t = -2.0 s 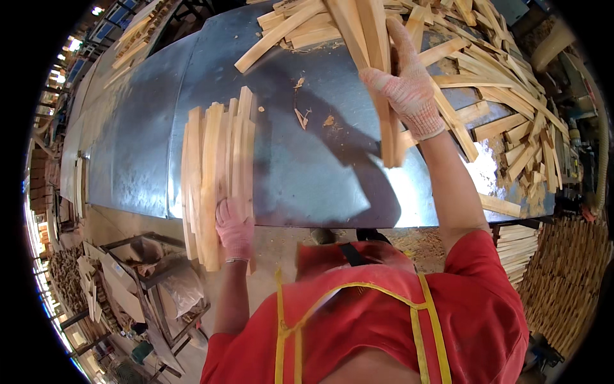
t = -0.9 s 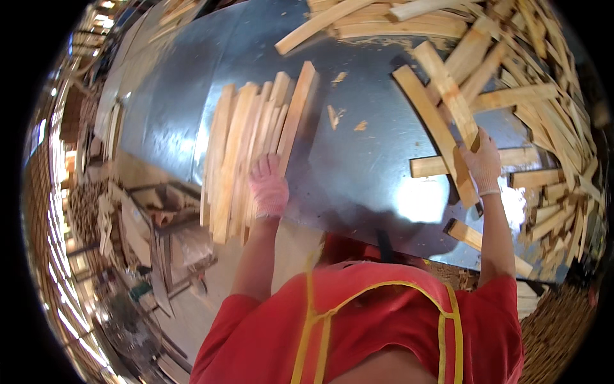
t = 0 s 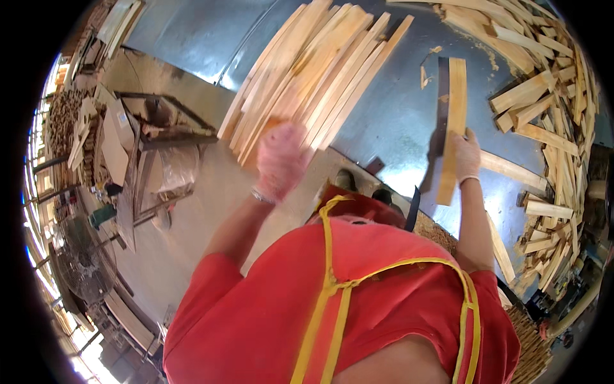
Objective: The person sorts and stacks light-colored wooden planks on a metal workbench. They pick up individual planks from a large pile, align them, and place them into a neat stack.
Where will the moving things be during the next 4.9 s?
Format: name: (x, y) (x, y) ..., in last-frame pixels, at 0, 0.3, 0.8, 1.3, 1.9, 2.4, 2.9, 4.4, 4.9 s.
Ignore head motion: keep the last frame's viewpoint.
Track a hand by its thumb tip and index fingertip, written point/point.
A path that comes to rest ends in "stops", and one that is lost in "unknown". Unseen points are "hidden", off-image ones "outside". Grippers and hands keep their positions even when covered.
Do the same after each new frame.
yellowish wooden plank: (317, 72) (317, 89) (317, 89) (317, 89) hidden hidden hidden hidden hidden
flat tan wooden plank: (454, 130) (379, 103) (365, 97) (403, 92) (327, 63) hidden hidden hidden hidden
pale wooden plank: hidden hidden (540, 210) (540, 210) (540, 210) (540, 210) (543, 185) (534, 133) (520, 161)
light wooden plank: hidden hidden hidden hidden (525, 84) (525, 84) (525, 84) (446, 144) (383, 100)
left hand: (305, 148)/(300, 132) (299, 189)/(309, 196) (322, 169)/(324, 149) (336, 133)/(316, 92) (296, 116)/(297, 81) (345, 107)/(346, 72) (476, 107)/(471, 74) (433, 160)/(426, 131) (352, 127)/(358, 100)
right hand: (453, 130)/(462, 128) (368, 113)/(382, 104) (359, 103)/(367, 96) (391, 116)/(390, 102) (346, 68)/(342, 68) (521, 183)/(529, 183) (517, 203)/(530, 196) (511, 169)/(529, 159) (510, 154)/(523, 153)

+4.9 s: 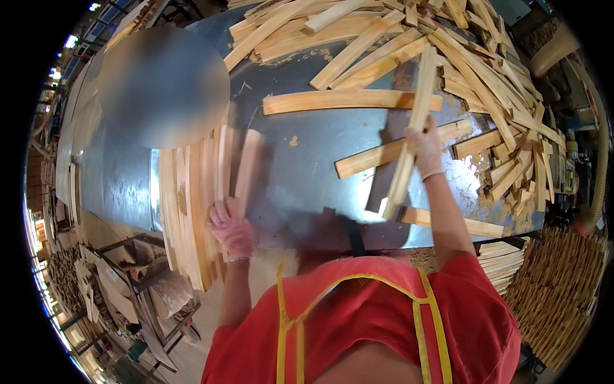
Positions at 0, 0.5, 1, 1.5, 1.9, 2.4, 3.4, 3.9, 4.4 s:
pale wooden plank: (398, 150) (398, 150) (398, 150) (398, 150) (398, 150) (398, 150) (353, 172) (277, 190) (258, 176)
light wooden plank: (453, 223) (453, 223) (438, 135) (447, 111) (375, 163) (248, 187) hidden hidden hidden
long tan wooden plank: (350, 101) (350, 101) (350, 101) (341, 126) (281, 193) (238, 200) hidden hidden hidden
pale wooden plank: (413, 130) (267, 171) (237, 172) hidden hidden hidden hidden hidden hidden
light wooden plank: (245, 187) (230, 193) hidden hidden hidden hidden hidden hidden hidden
long light wooden plank: hidden hidden hidden hidden hidden (444, 99) (395, 103) (290, 206) (270, 191)
light wooden plank: hidden hidden hidden hidden hidden hidden (468, 114) (468, 114) (404, 127)
left hand: (243, 218)/(231, 198) (265, 229)/(249, 210) (282, 152)/(280, 123) (273, 130)/(278, 119) (277, 223)/(267, 206) (258, 232)/(243, 206) (334, 216)/(321, 188) (286, 232)/(268, 217) (293, 233)/(271, 208)
right hand: (400, 130)/(420, 114) (339, 212)/(347, 180) (450, 166)/(456, 153) (444, 124)/(452, 118) (367, 139)/(367, 135) (294, 197)/(290, 181) (382, 98)/(382, 93) (286, 201)/(292, 193) (383, 143)/(375, 122)

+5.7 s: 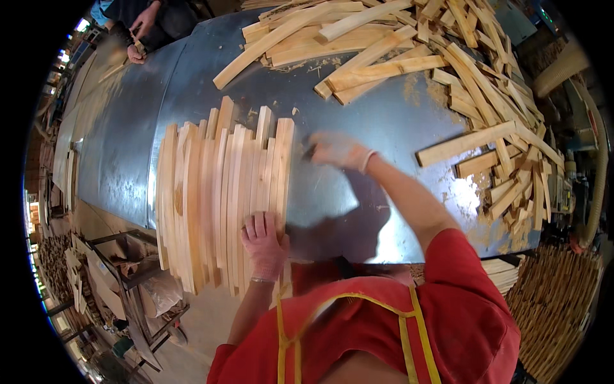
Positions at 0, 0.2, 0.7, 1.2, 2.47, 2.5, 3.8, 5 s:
stack of aligned wooden planks: (223, 197) (223, 197) (223, 197) (223, 197) (223, 197) (223, 197) (242, 201) (250, 212)
knotty wooden plank: (386, 72) (386, 73) (314, 83) (281, 207) hidden hidden hidden hidden
light wooden plank: (465, 144) (465, 144) (465, 144) (417, 167) (357, 182) (335, 192) (246, 222) (285, 193)
left hand: (285, 236)/(268, 213) (283, 237)/(271, 215) (292, 229)/(270, 203) (202, 251)/(185, 236) (268, 218)/(247, 203) (256, 215)/(236, 204) (218, 221)/(205, 200) (224, 267)/(214, 254)
right hand: (324, 150)/(322, 142) (384, 79)/(381, 67) (302, 57)/(307, 49) (400, 161)/(426, 147) (356, 168)/(363, 156) (343, 175)/(351, 162) (283, 214)/(283, 185) (307, 184)/(312, 173)

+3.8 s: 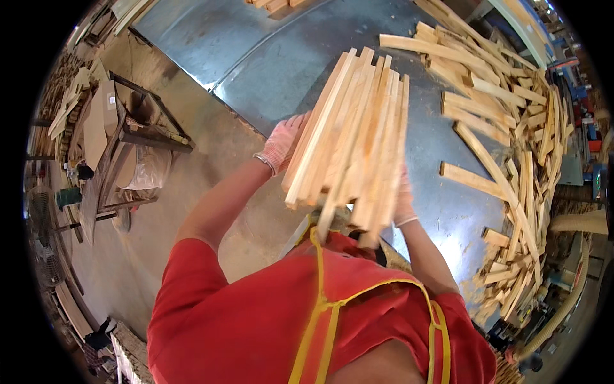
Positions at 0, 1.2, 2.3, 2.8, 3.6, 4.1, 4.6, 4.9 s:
stack of aligned wooden planks: (350, 139) (347, 153) (258, 72) (262, 71) (267, 46) (258, 47) (256, 46) (277, 30)
light wooden plank: (395, 158) (433, 161) (259, 53) (293, 49) (291, 19) (266, 2) hidden hidden
reddish wooden plank: (315, 120) (308, 112) (238, 51) hidden hidden hidden hidden hidden
left hand: (309, 139)/(312, 113) (290, 184)/(278, 165) (224, 68)/(218, 71) (207, 107)/(218, 116) (231, 71)/(244, 55) (216, 80)/(223, 88) (231, 94)/(225, 72) (219, 84)/(216, 65)
right hand: (373, 174)/(389, 152) (409, 166)/(411, 160) (272, 81)/(286, 77) (301, 84)/(314, 78) (270, 68)/(292, 70) (264, 58)/(293, 55) (241, 70)/(261, 62) outside

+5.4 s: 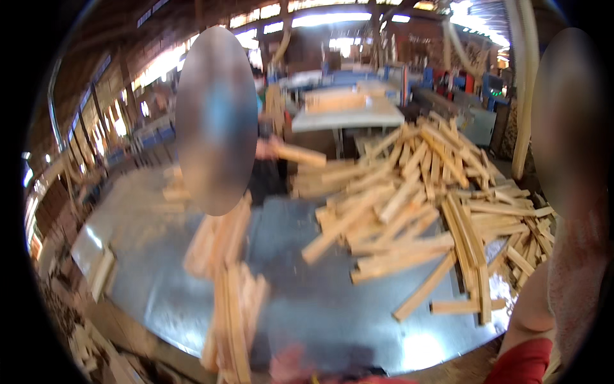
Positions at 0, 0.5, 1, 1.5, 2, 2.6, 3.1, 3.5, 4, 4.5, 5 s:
light wooden plank: hidden hidden (487, 230) (487, 230) (373, 302) (327, 301) (306, 305) (258, 303) hidden hidden hidden
tan wooden plank: hidden hidden (491, 238) (477, 247) (387, 305) (328, 309) (315, 311) (289, 313) hidden hidden hidden
light wooden plank: (465, 306) (465, 306) (465, 306) (465, 306) (465, 306) (469, 311) (398, 305) (309, 323) (278, 314) hidden hidden
light wooden plank: hidden hidden hidden hidden hidden hidden hidden hidden (445, 291) (411, 307) (402, 299)
light wooden plank: hidden hidden hidden hidden hidden hidden hidden hidden hidden (524, 306) (483, 319)
left hand: (319, 359)/(311, 340) (355, 358)/(350, 339) (398, 352)/(397, 334) (418, 344)/(413, 326) (376, 322)/(376, 320) (330, 343)/(318, 331) (317, 346)/(305, 339) (276, 348)/(270, 336) (278, 352)/(269, 335) (389, 340)/(382, 313) (373, 331)/(374, 313)
right hand: (515, 232)/(548, 115) (543, 247)/(580, 151) (499, 261)/(511, 243) (479, 279)/(482, 274) (390, 343)/(388, 339) (467, 323)/(466, 304) (403, 294)/(404, 286) (327, 299)/(327, 299) (359, 294)/(365, 287) (488, 313)/(503, 308) (474, 328)/(474, 323)

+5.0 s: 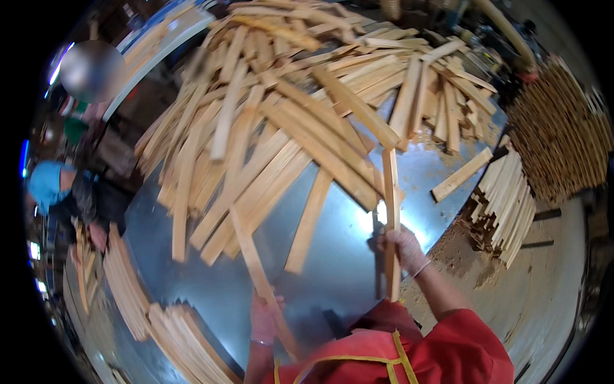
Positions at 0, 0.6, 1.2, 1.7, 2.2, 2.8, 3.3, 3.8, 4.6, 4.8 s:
light wooden plank: (261, 280) (202, 358) hidden hidden hidden hidden hidden hidden hidden hidden
light wooden plank: (392, 223) (223, 339) hidden hidden hidden hidden hidden hidden hidden hidden
tan wooden plank: (309, 221) (309, 221) (309, 221) (309, 221) (229, 328) (215, 346) hidden hidden hidden hidden
long tan wooden plank: (321, 156) (321, 156) (321, 156) (327, 234) (317, 286) stops
pair of pale wooden planks: hidden hidden (233, 205) (233, 205) (233, 205) (233, 205) (233, 254) (234, 333) (225, 355) (225, 355)
light wooden plank: hidden hidden hidden hidden hidden (233, 264) (278, 260) (274, 259) (274, 259) (265, 255)
pair of tan wooden planks: hidden hidden hidden (315, 174) (270, 203) (270, 203) (280, 207) (277, 232) (282, 229) (283, 250)
left hand: (277, 307)/(263, 283) (248, 369)/(233, 362) (269, 346)/(246, 332) (316, 290)/(295, 270) (249, 340)/(235, 336) (218, 282)/(194, 273) (270, 288)/(256, 281) (276, 364)/(270, 359) (313, 316)/(290, 301) (302, 319)/(282, 304)
right hand: (386, 236)/(383, 225) (245, 361)/(246, 355) (396, 190)/(412, 169) (351, 251)/(357, 232) (300, 300)/(296, 278) (292, 268)/(294, 246) (285, 245)/(286, 229) (286, 344)/(280, 326) (289, 253)/(296, 219) (303, 277)/(290, 254)

